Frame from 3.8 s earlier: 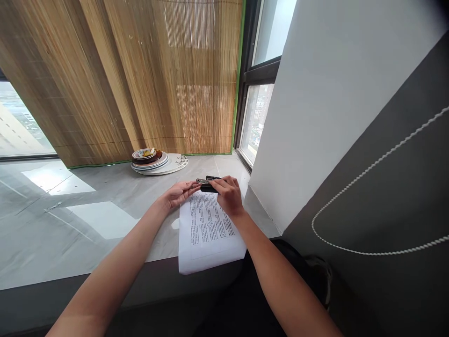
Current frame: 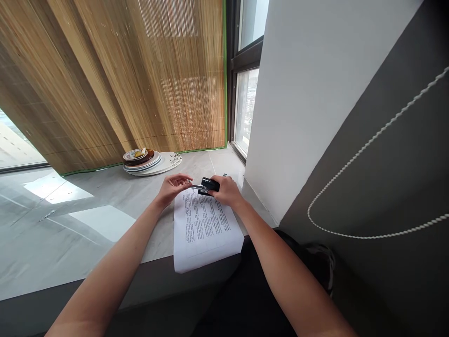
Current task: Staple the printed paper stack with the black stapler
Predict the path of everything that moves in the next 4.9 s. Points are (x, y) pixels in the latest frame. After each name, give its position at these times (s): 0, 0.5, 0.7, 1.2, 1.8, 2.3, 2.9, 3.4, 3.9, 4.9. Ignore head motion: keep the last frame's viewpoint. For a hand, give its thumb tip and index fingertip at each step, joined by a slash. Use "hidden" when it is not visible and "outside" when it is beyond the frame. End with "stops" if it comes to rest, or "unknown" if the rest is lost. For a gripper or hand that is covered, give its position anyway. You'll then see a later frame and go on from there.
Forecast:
black stapler: (208, 186) (208, 187) (208, 187) (207, 188) (210, 187) (216, 186) (199, 194) (207, 201) (207, 201) (216, 184)
printed paper stack: (206, 228) (206, 228) (206, 228) (206, 228) (206, 228) (206, 228) (206, 228) (206, 228) (172, 236) (200, 228)
left hand: (192, 185)/(192, 180) (197, 191)/(197, 180) (197, 191)/(197, 180) (198, 193)/(198, 182) (197, 192)/(198, 182) (197, 191)/(199, 190) (188, 180)/(185, 177) (151, 165)/(152, 179) (126, 170)/(129, 184) (194, 193)/(203, 189)
right hand: (209, 192)/(208, 185) (210, 192)/(208, 185) (209, 192)/(208, 184) (209, 193)/(207, 185) (210, 192)/(208, 185) (215, 192)/(213, 183) (198, 200)/(195, 193) (211, 181)/(214, 175) (172, 191)/(171, 185) (219, 189)/(211, 179)

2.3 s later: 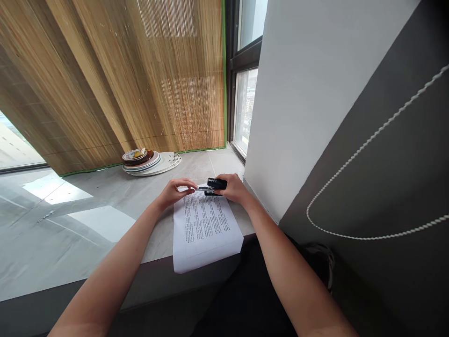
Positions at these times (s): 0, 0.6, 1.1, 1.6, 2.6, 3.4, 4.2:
black stapler: (215, 186) (198, 194) (207, 201) (207, 201) (215, 184) (224, 181) (222, 183)
printed paper stack: (206, 228) (206, 228) (206, 228) (169, 236) (197, 227) (194, 235) (192, 234)
left hand: (196, 191)/(198, 190) (187, 180)/(184, 177) (150, 165)/(151, 179) (125, 170)/(128, 184) (194, 193)/(203, 189) (203, 204)/(218, 194) (204, 205)/(220, 194)
right hand: (215, 192)/(212, 183) (197, 200)/(195, 193) (210, 180)/(214, 175) (171, 191)/(170, 185) (218, 189)/(211, 179) (232, 183)/(218, 174) (224, 182)/(212, 176)

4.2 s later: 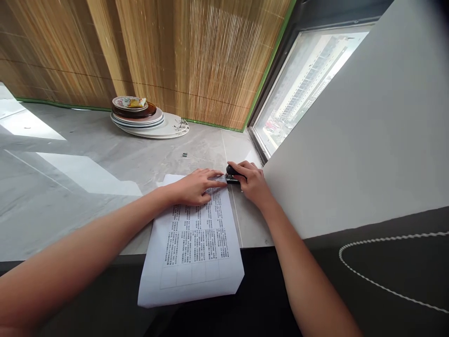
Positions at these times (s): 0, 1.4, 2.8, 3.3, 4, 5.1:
black stapler: (235, 175) (242, 170) (214, 182) (213, 180) (212, 170) (209, 184)
printed paper stack: (194, 239) (199, 238) (209, 223) stops
left hand: (207, 194)/(229, 188) (206, 191)/(223, 187) (193, 157)/(195, 157) (194, 152)/(196, 157) (195, 151)/(204, 160) (180, 150)/(182, 154)
right hand: (238, 174)/(226, 163) (250, 176)/(245, 164) (227, 176)/(222, 177) (215, 185)/(214, 174) (215, 182)/(198, 180) (210, 190)/(206, 178)

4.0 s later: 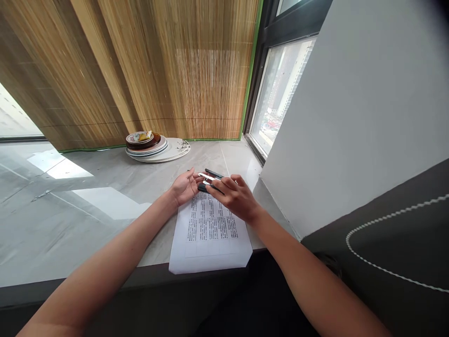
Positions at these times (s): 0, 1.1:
black stapler: (213, 181) (213, 193)
left hand: (197, 166)/(205, 173) (185, 168)/(188, 171)

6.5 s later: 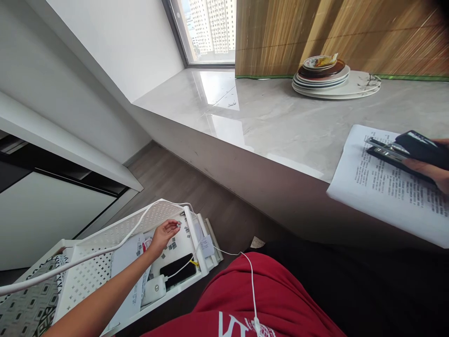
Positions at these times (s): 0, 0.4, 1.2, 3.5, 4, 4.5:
silver staple strip: hidden (196, 223) (214, 241) hidden hidden hidden
left hand: (181, 228)/(178, 224) (197, 228)/(194, 220) (214, 247)/(213, 235) (173, 221)/(178, 220) (180, 219)/(179, 222) (177, 217)/(176, 222)

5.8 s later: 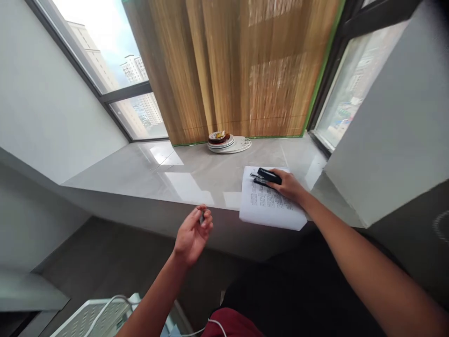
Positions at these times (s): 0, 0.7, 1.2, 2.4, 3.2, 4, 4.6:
black stapler: (267, 178) (250, 172) (295, 154) (252, 178) (253, 179) (252, 180) (257, 182)
left hand: (201, 210)/(204, 208) (209, 176)/(213, 175) (210, 173)/(211, 169) (236, 171)/(238, 168) (245, 179)/(244, 180) (242, 178)/(241, 177) (220, 179)/(217, 172)
right hand: (265, 182)/(262, 172) (252, 176)/(250, 169) (294, 156)/(299, 152) (256, 181)/(253, 173) (255, 181)/(253, 172) (255, 183)/(251, 174) (258, 185)/(254, 176)

